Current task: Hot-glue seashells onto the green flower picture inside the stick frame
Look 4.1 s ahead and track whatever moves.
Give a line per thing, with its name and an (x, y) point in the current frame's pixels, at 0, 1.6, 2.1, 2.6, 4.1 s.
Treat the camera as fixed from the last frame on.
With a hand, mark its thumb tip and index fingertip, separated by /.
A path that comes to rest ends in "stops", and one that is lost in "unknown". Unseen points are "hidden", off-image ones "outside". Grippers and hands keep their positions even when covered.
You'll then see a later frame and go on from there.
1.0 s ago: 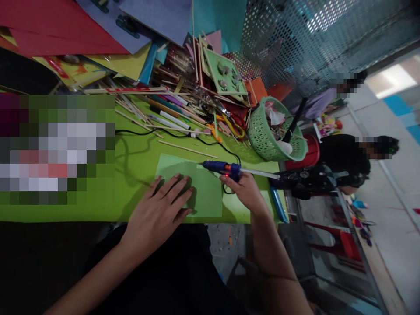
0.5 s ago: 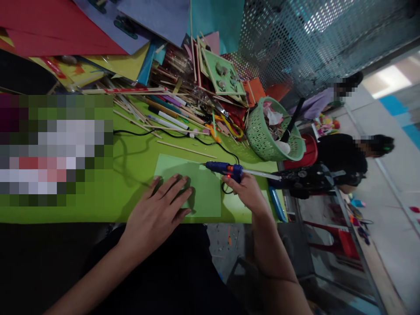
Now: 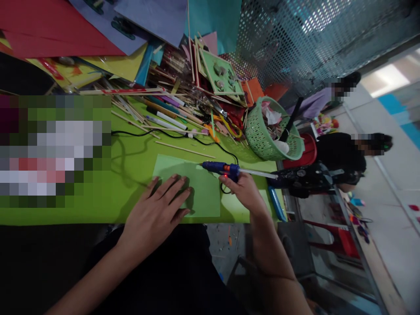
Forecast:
blue hot glue gun: (223, 170) (235, 171) (228, 169) (226, 170) (231, 171)
left hand: (185, 207)/(191, 191) (199, 216)/(205, 193) (203, 212)/(212, 193) (204, 212)/(211, 192) (203, 217)/(208, 194)
right hand: (219, 176)/(220, 177) (232, 177)/(227, 181) (225, 175)/(223, 177) (223, 176)/(221, 177) (228, 178)/(225, 181)

